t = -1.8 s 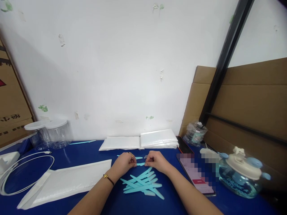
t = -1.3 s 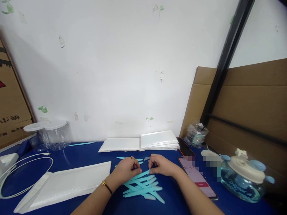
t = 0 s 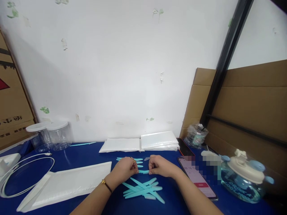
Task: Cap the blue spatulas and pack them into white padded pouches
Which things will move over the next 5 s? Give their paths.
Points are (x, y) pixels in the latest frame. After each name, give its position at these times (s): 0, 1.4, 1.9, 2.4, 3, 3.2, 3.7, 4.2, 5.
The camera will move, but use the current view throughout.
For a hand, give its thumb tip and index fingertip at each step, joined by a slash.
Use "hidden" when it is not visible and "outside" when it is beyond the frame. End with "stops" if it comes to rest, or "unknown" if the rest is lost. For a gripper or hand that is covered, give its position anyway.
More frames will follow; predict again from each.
blue spatula: hidden hidden hidden (138, 194) (138, 194) (138, 194) (138, 194) (144, 186) hidden
left hand: (136, 171)/(135, 173) (145, 187)/(141, 183) (131, 169)/(132, 165) (140, 178)/(139, 179) (142, 188)/(141, 183) (142, 184)/(141, 184) (137, 181)/(137, 173) (138, 185)/(139, 187) (132, 160)/(131, 167)
right hand: (151, 175)/(151, 172) (152, 185)/(152, 180) (153, 167)/(153, 164) (152, 180)/(152, 176) (156, 178)/(156, 175) (159, 189)/(157, 183) (154, 164)/(153, 162) (154, 189)/(152, 181) (152, 156)/(149, 156)

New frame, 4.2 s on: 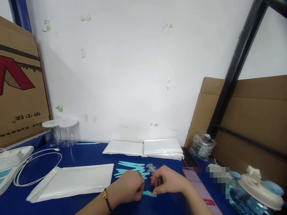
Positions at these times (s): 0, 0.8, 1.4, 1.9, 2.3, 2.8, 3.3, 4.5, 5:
blue spatula: hidden (131, 165) (131, 166) (142, 178) (138, 199) stops
blue spatula: hidden hidden hidden hidden hidden hidden hidden (137, 169) (138, 184)
clear plastic cap: hidden (154, 161) (149, 166) (148, 173) (152, 200) stops
clear plastic cap: hidden hidden hidden hidden hidden hidden (156, 167) (153, 167) (151, 182)
left hand: (139, 191)/(140, 194) (135, 164)/(133, 171) (135, 165)/(133, 171) (143, 180)/(142, 183) (135, 185)/(137, 178) (130, 177)/(132, 175) (131, 167)/(130, 172) (131, 166)/(131, 173) (133, 179)/(132, 185)
right hand: (155, 198)/(153, 189) (155, 162)/(152, 161) (152, 162)/(150, 163) (149, 169)/(148, 170) (160, 182)/(157, 181) (159, 178)/(157, 178) (154, 166)/(156, 167) (154, 167)/(154, 168) (154, 175)/(153, 174)

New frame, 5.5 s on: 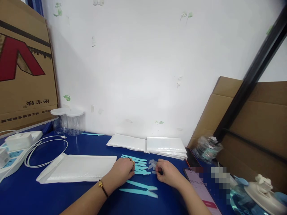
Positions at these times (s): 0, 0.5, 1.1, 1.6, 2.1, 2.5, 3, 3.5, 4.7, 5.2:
blue spatula: hidden (139, 160) (140, 168) (139, 182) stops
blue spatula: hidden hidden hidden hidden (137, 169) (139, 170) (139, 173) (138, 178) stops
blue spatula: hidden hidden hidden hidden hidden hidden hidden (137, 162) (139, 170) (138, 174)
left hand: (133, 170)/(132, 173) (136, 159)/(133, 165) (138, 168)/(136, 173) (133, 170)/(136, 168) (135, 168)/(139, 164) (136, 169)/(136, 170) (137, 170)/(137, 169) (134, 164)/(139, 165) (136, 170)/(137, 170) (135, 165)/(136, 163)
right hand: (161, 174)/(158, 175) (159, 161)/(160, 159) (153, 173)/(154, 171) (161, 169)/(159, 169) (160, 176)/(158, 177) (156, 174)/(154, 174) (151, 178)/(150, 180) (164, 166)/(159, 165) (150, 175)/(149, 174) (154, 164)/(151, 165)

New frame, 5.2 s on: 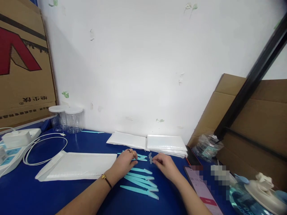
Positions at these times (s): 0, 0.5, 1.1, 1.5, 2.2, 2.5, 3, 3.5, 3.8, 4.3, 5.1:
blue spatula: (137, 159) (135, 163) (138, 167) (139, 170) stops
blue spatula: hidden hidden hidden hidden hidden hidden (135, 155) (136, 157) (137, 156) (138, 157) (139, 163)
left hand: (135, 163)/(136, 161) (131, 162)/(131, 162) (134, 167)/(135, 167) (133, 161)/(136, 159) (137, 164)/(141, 161) (142, 168)/(144, 165) (132, 156)/(132, 154) (132, 156)/(132, 157) (133, 156)/(133, 158) (134, 156)/(134, 158) (136, 163)/(135, 165)
right hand: (154, 162)/(152, 163) (152, 165)/(150, 165) (147, 168)/(144, 170) (163, 164)/(158, 164) (155, 163)/(151, 163) (153, 163)/(149, 164) (161, 157)/(155, 154) (158, 157)/(157, 160) (156, 157)/(154, 160) (156, 156)/(154, 159) (151, 163)/(150, 166)

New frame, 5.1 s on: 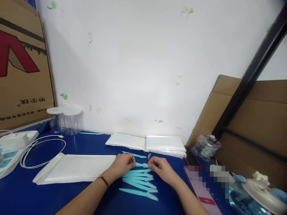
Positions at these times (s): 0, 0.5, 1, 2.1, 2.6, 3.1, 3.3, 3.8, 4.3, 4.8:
white padded pouch: (76, 168) (76, 168) (76, 168) (76, 168) (76, 168) (76, 168) (76, 168) (76, 168) (88, 164) (125, 146)
bunch of blue spatulas: hidden hidden hidden (146, 185) (147, 175) (143, 199) (141, 213) (177, 211) (175, 199) (181, 194)
blue spatula: (135, 155) (137, 157) (141, 160) hidden hidden hidden hidden hidden hidden hidden
left hand: (135, 164)/(134, 166) (135, 160)/(137, 157) (142, 168)/(142, 158) (142, 191)/(144, 184) (154, 185)/(152, 186) unknown
right hand: (150, 163)/(149, 167) (153, 159)/(150, 159) (150, 160)/(148, 162) (152, 193)/(147, 183) (142, 180)/(138, 144) (130, 192)/(127, 160) (153, 207)/(146, 156) (167, 187)/(169, 191) (163, 181)/(162, 180) (174, 170)/(171, 178)

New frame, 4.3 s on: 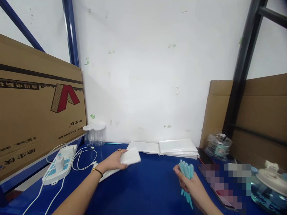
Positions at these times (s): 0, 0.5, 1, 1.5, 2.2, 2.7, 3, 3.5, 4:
white padded pouch: (119, 163) (143, 148) (157, 153) (163, 156) stops
bunch of blue spatulas: (187, 181) (178, 155) (171, 140) (177, 137) (175, 128) (175, 131) (175, 133) (168, 137) hidden
left hand: (126, 166)/(128, 152) (137, 142)/(139, 142) (151, 154)/(154, 153) (158, 158)/(161, 157) (177, 166)/(155, 142) (168, 158)/(154, 139) (169, 155)/(152, 138) stops
right hand: (176, 168)/(176, 170) (173, 144)/(173, 150) (163, 135)/(161, 137) (164, 132)/(161, 133) (165, 123)/(165, 129) (168, 121)/(168, 128) (167, 125)/(167, 131) (158, 131)/(162, 131) (157, 139)/(162, 136)

